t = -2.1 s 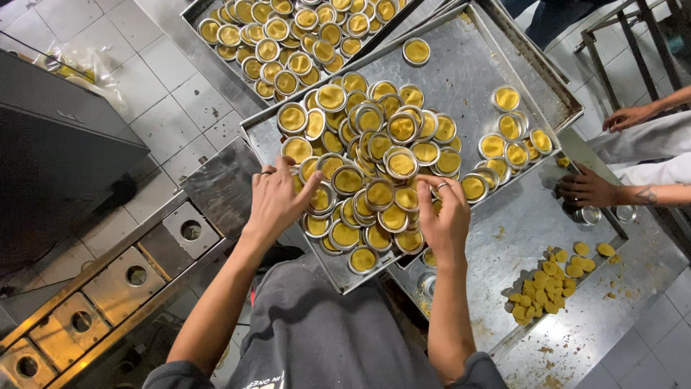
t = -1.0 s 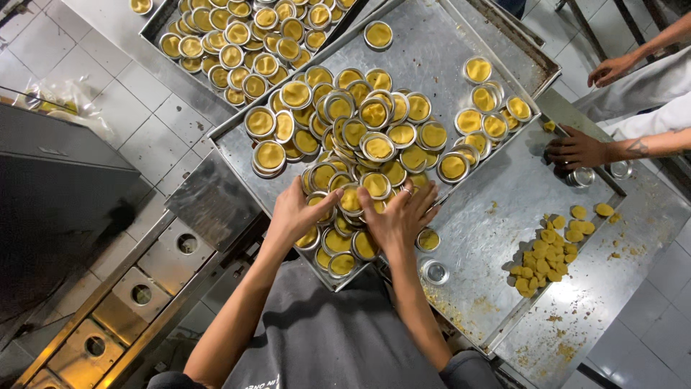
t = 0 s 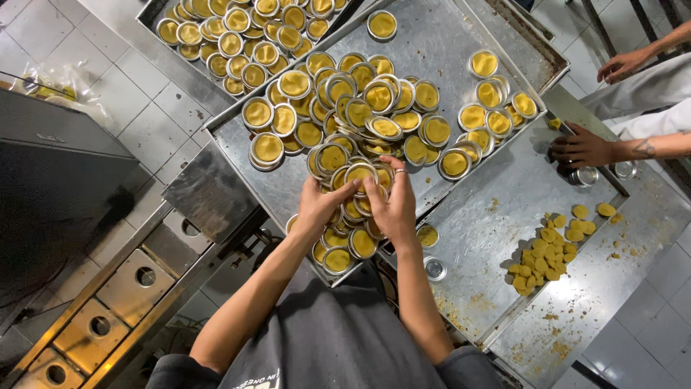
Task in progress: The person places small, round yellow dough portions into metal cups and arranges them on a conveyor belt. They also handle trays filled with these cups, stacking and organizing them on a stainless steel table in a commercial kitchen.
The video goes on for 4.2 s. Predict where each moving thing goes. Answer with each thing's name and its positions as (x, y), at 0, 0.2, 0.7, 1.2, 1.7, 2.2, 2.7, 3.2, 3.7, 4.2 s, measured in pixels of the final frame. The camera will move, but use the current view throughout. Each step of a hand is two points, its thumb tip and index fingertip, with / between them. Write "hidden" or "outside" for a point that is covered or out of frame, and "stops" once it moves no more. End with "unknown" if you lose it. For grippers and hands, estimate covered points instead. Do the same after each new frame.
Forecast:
large stack of dough-filled metal cups: (351, 173) (353, 174) (351, 174) (359, 168) (364, 169) (372, 167) (403, 162) (368, 186) (282, 254) (218, 280)
small stack of dough-filled metal cups: hidden hidden hidden hidden (329, 150) (313, 149) (242, 194) (157, 300) (134, 283) (98, 328)
left hand: (365, 188)/(347, 171) (364, 189)/(343, 171) (357, 185)/(343, 167) (362, 177)/(355, 162) (322, 154)/(326, 134) (291, 146)/(307, 138) (224, 180)/(239, 181) (145, 290)/(158, 296) (126, 272)/(136, 276) (93, 322)/(109, 309)
right hand: (373, 178)/(387, 161) (384, 181)/(418, 182) (359, 181)/(396, 173) (367, 179)/(379, 171) (370, 174)/(385, 162) (379, 172)/(380, 171) (415, 165)/(409, 169) (377, 210)/(372, 183) (276, 282)/(293, 249) (214, 301)/(228, 282)

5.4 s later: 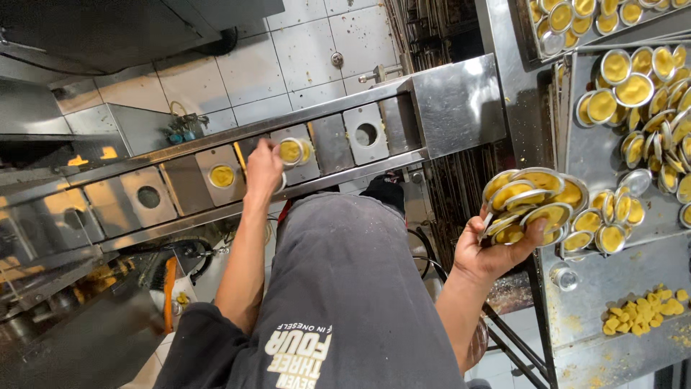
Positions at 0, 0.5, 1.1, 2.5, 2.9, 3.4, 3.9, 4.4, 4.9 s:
large stack of dough-filled metal cups: (532, 206) (521, 196) (506, 182) (493, 179) (494, 180) (483, 173) (400, 157) (352, 149) (366, 152)
small stack of dough-filled metal cups: (289, 153) (255, 169) (212, 185) (249, 171) (246, 168) (246, 164) (256, 160) (222, 174) (161, 189)
left hand: (281, 150)/(277, 150) (263, 188)/(260, 157) (230, 195)/(215, 175) (277, 189)/(258, 159) (273, 183)/(258, 158) (280, 149)/(269, 143) (283, 170)/(268, 147) (270, 174)/(240, 147) (305, 165)/(294, 148)
right hand: (546, 227)/(525, 211) (537, 215)/(519, 199) (523, 200)/(506, 180) (511, 195)/(493, 178) (510, 197)/(493, 181) (502, 188)/(484, 174) (409, 155)/(408, 152) (357, 147)/(358, 144) (360, 150)/(362, 146)

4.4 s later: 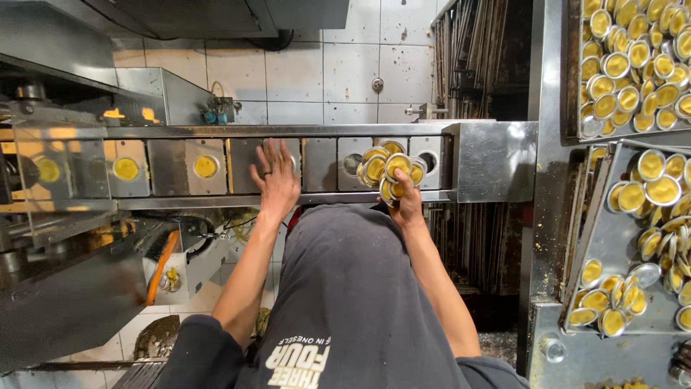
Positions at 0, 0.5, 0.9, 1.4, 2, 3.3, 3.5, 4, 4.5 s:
large stack of dough-filled metal cups: (391, 171) (403, 177) (404, 183) stops
small stack of dough-filled metal cups: (283, 164) (237, 165) (237, 165) (237, 165) (237, 165) (237, 165) (237, 165) hidden hidden
small stack of dough-filled metal cups: hidden (337, 163) (288, 175) (270, 158) (250, 162) (206, 159) (200, 162) (190, 169) (172, 171)
left hand: (305, 174)/(287, 141) (343, 174)/(336, 156) (291, 164)/(296, 168) (287, 171)/(266, 156) (275, 156)/(257, 160) (229, 167)/(192, 153) (218, 167)/(185, 158) (206, 179)/(175, 165) (192, 178)/(161, 165)
right hand: (396, 170)/(398, 168) (398, 174)/(400, 171) (398, 178)/(400, 175) stops

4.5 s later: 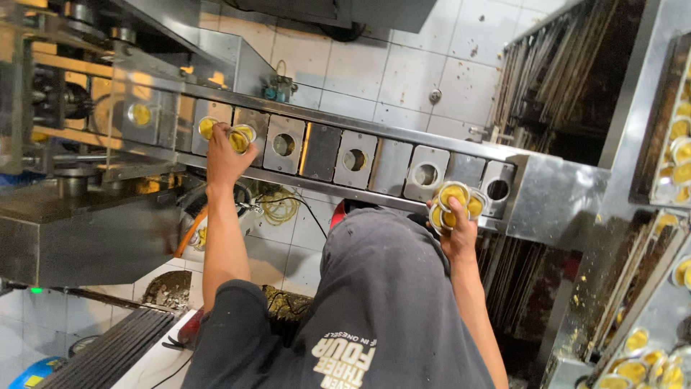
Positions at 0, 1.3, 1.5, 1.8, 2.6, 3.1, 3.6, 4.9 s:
large stack of dough-filled metal cups: (455, 206) (453, 208) (452, 206) (449, 208) (444, 212) (428, 229) (396, 211) (360, 178)
small stack of dough-filled metal cups: (240, 137) (234, 134) (238, 142) (215, 152) (272, 150) (323, 163) (247, 130) (225, 124)
left hand: (255, 149)/(231, 129) (247, 140)/(236, 131) (252, 148)/(241, 139) (233, 152)/(207, 142) (282, 154)/(271, 132) (322, 154)/(300, 143) (300, 164)/(282, 138) (280, 156)/(276, 132)
right hand: (451, 203)/(456, 198) (446, 205)/(451, 200) (445, 204)/(449, 199) (442, 204)/(447, 199) (436, 209)/(442, 204) (420, 225)/(427, 218) (384, 203)/(399, 199) (362, 166)/(363, 172)

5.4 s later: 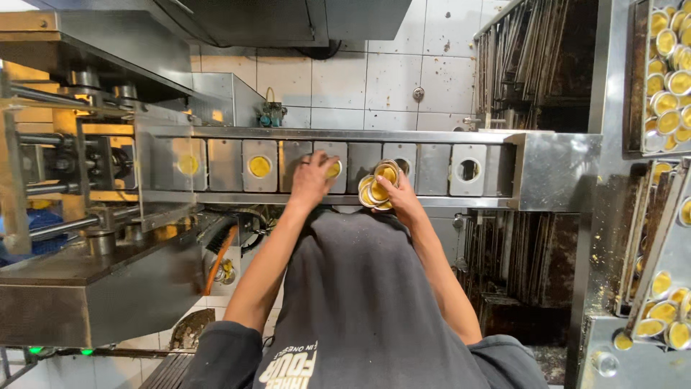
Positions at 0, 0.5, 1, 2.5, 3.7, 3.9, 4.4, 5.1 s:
large stack of dough-filled metal cups: (379, 185) (379, 187) (393, 185) (398, 185) (379, 192) (369, 202) (366, 211) (382, 186)
small stack of dough-filled metal cups: (330, 168) (305, 181) (305, 181) (305, 181) hidden hidden hidden hidden
dough-filled metal cup: hidden hidden (374, 195) (127, 197) (127, 197) (127, 197) (127, 197) hidden
dough-filled metal cup: hidden hidden hidden hidden (241, 177) (202, 186) stops
dough-filled metal cup: hidden hidden hidden hidden hidden hidden (280, 221) (286, 189)
left hand: (338, 184)/(342, 160) (373, 185)/(369, 183) (338, 169)/(334, 167) (263, 194)/(238, 175) (269, 181)/(247, 153) (324, 186)/(325, 176) (330, 180)/(334, 179) (320, 182)/(318, 163)
right hand: (376, 182)/(383, 177) (378, 185)/(388, 173) (391, 182)/(400, 173) (399, 184)/(408, 179) (378, 196)/(381, 186) (371, 205)/(369, 193) (371, 215)/(365, 201) (386, 189)/(386, 176)

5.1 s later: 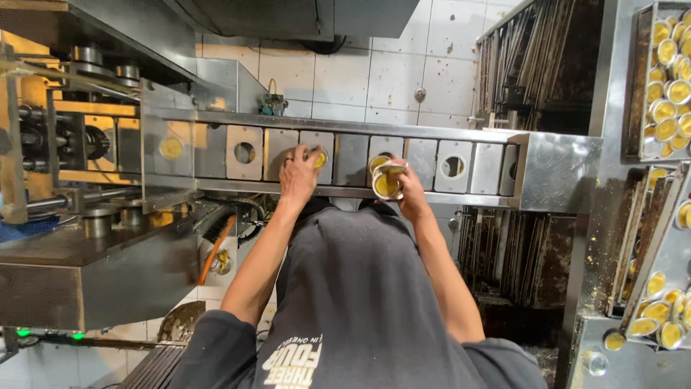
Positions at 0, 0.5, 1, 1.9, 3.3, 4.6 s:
large stack of dough-filled metal cups: (387, 178) (378, 175) (391, 178) (425, 172) (402, 167) (409, 179)
dough-filled metal cup: (315, 158) (272, 142) (272, 142) (272, 142) hidden hidden
left hand: (324, 172)/(322, 153) (353, 175)/(366, 155) (389, 174)/(387, 151) (352, 175)/(352, 152) (348, 181)/(355, 163) (321, 191)/(323, 172)
right hand: (390, 181)/(390, 168) (379, 166)/(381, 157) (386, 185)/(404, 160) (429, 167)/(438, 156) (395, 181)/(405, 167) (395, 173)/(401, 173)

